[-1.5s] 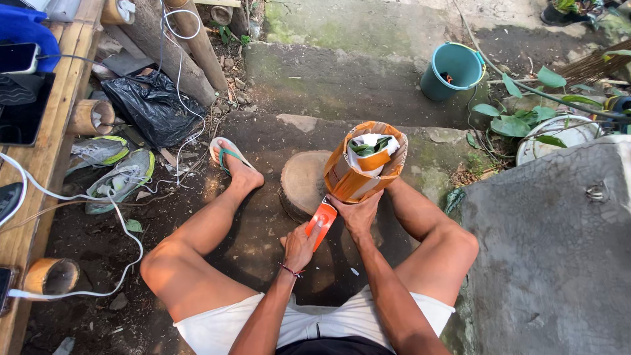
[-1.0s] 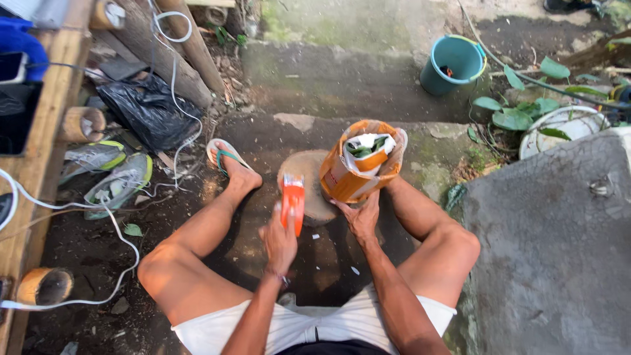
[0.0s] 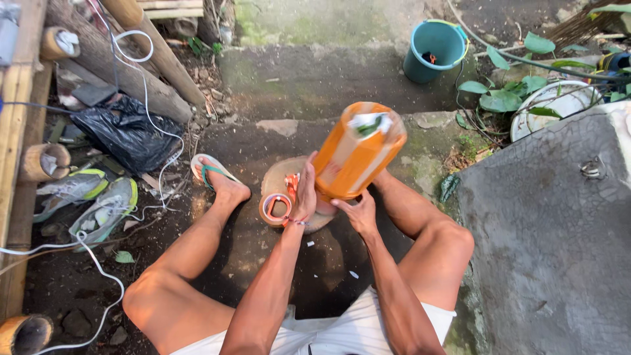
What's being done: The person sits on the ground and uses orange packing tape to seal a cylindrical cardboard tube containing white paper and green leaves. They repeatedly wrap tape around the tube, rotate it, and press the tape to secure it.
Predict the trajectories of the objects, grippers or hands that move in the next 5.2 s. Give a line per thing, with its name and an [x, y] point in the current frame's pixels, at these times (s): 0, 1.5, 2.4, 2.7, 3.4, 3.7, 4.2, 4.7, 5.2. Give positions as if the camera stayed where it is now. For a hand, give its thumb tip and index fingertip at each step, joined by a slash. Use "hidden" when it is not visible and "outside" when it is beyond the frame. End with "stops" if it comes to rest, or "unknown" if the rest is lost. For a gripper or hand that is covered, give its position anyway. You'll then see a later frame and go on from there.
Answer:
orange-taped cardboard tube with potted plant: [357, 155] [325, 185] [330, 178] [342, 177] [336, 184] [334, 193] [349, 200] [323, 199] [339, 169]
left hand: [313, 165]/[315, 152] [311, 239]/[301, 193] [331, 257]/[276, 191] [306, 235]/[292, 192] [337, 265]/[317, 210] [321, 265]/[321, 211] [338, 261]/[324, 207] [297, 254]/[315, 222] [310, 208]/[289, 196]
right hand: [334, 197]/[347, 184] [335, 298]/[358, 213] [326, 248]/[347, 199] [323, 241]/[339, 206] [376, 256]/[360, 214] [407, 223]/[351, 205] [410, 221]/[357, 203] [344, 267]/[329, 231] [347, 229]/[363, 193]

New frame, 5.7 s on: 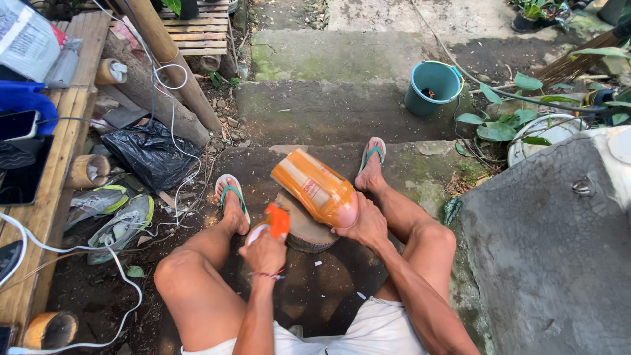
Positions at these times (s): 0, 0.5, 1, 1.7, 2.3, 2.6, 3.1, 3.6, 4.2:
orange-taped cardboard tube with potted plant: [315, 189] [309, 190] [302, 187] [308, 194] [309, 195] [306, 194] [304, 199] [303, 198] [307, 195]
orange tape dispenser with tape roll: [270, 226] [306, 246] [266, 216] [271, 159] [270, 160] [268, 159] [257, 154] [312, 259] [324, 263]
left hand: [284, 236]/[268, 232] [305, 257]/[299, 248] [273, 224]/[265, 218] [288, 178]/[266, 163] [287, 179]/[265, 164] [287, 179]/[264, 164] [269, 169]/[258, 168] [310, 276]/[299, 267] [320, 280]/[310, 265]
right hand: [334, 231]/[355, 194] [328, 235]/[355, 189] [308, 200]/[321, 164] [316, 166]/[319, 163] [308, 195]/[316, 166] [296, 180]/[312, 167] [340, 206]/[346, 187] [337, 208]/[344, 188] [338, 231]/[333, 233]

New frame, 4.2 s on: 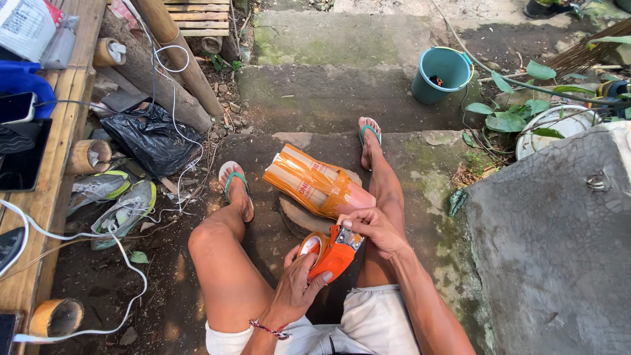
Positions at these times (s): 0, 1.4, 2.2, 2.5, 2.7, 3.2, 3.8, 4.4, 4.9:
orange-taped cardboard tube with potted plant: [315, 184] [307, 184] [312, 173] [309, 176] [316, 186] [324, 157] [318, 174] [321, 165] [322, 166]
orange tape dispenser with tape roll: [332, 254] [322, 227] [343, 193] [313, 232] [328, 223] [356, 183] [334, 206] [320, 218] [348, 190]
left hand: [329, 271]/[318, 256] [322, 235]/[314, 225] [348, 192]/[336, 202] [315, 232]/[309, 232] [332, 223]/[325, 227] [359, 184]/[347, 190] [338, 208]/[330, 213] [324, 221]/[317, 225] [353, 191]/[343, 199]
right hand: [347, 221]/[342, 224] [349, 186]/[354, 167] [336, 212]/[353, 182] [337, 216]/[350, 177] [347, 219]/[345, 188] [349, 201]/[365, 179] [345, 210]/[354, 174] [345, 208]/[358, 171] [343, 207]/[357, 169]

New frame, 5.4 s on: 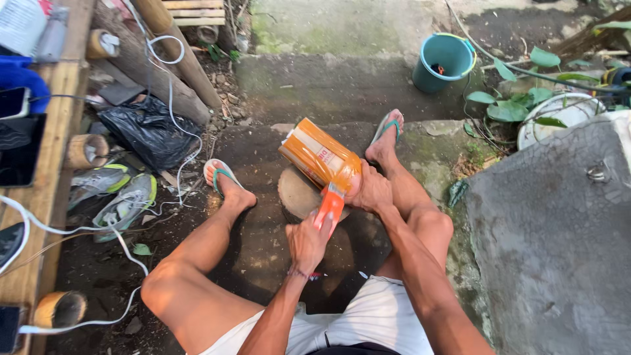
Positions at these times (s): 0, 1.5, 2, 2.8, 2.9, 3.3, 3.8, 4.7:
orange-taped cardboard tube with potted plant: [321, 160] [303, 178] [302, 169] [295, 181] [298, 178] [300, 176] [299, 191] [347, 93]
orange tape dispenser with tape roll: [328, 209] [327, 193] [327, 179] [341, 169] [342, 172] [300, 220] [303, 219] [252, 209]
left hand: [331, 213]/[324, 217] [329, 188]/[316, 208] [327, 158]/[319, 173] [354, 154]/[345, 152] [350, 154]/[330, 165] [295, 216]/[290, 227] [299, 215]/[297, 224] [244, 228]/[246, 227]
right hand: [343, 193]/[361, 158] [339, 210]/[347, 168] [329, 210]/[348, 165] [317, 199]/[345, 170] [321, 197]/[345, 171] [323, 199]/[340, 165] [335, 224]/[336, 179] [347, 157]/[357, 147]

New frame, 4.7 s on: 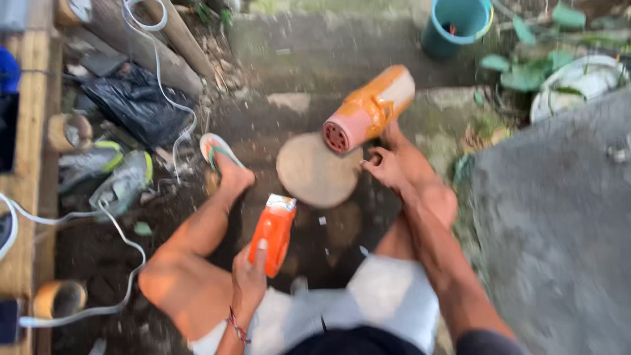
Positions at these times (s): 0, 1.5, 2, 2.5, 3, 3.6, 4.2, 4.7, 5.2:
orange-taped cardboard tube with potted plant: [371, 108] [358, 192] [349, 190] [347, 193] [347, 193] [347, 193] [347, 185] [341, 193] [341, 193]
orange tape dispenser with tape roll: [272, 234] [255, 207] [303, 247] [325, 291] [224, 181] [282, 173] [299, 158] [306, 155] [343, 173]
left hand: [265, 255]/[267, 252] [263, 226]/[256, 215] [298, 272]/[294, 257] [308, 306]/[312, 288] [267, 206]/[235, 179] [295, 166]/[289, 169] [317, 159]/[303, 155] [324, 167]/[310, 144] [350, 194]/[339, 152]
right hand: [371, 174]/[381, 161] [328, 223]/[299, 205] [369, 226]/[317, 220] [344, 308]/[330, 276] [418, 167]/[412, 156] [413, 142]/[378, 146] [381, 144]/[359, 156] [360, 126]/[353, 103] [358, 136]/[340, 114]

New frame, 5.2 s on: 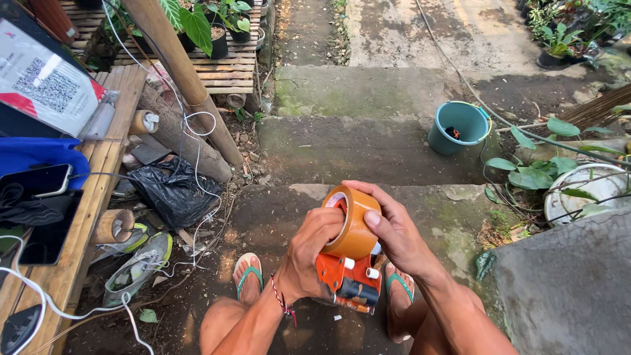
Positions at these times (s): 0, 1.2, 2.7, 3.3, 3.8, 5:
orange tape dispenser with tape roll: [350, 248] [350, 245] [345, 236] [339, 221] [327, 215] outside
left hand: [356, 270]/[347, 228] [351, 270]/[347, 224] [336, 252]/[344, 224] [328, 233]/[339, 212] [323, 236]/[325, 209] outside/[275, 342]
right hand: [367, 214]/[346, 187] [376, 210]/[356, 189] [369, 232]/[372, 222] [377, 253]/[377, 246] [387, 275]/[388, 264] [327, 314]/[376, 282]

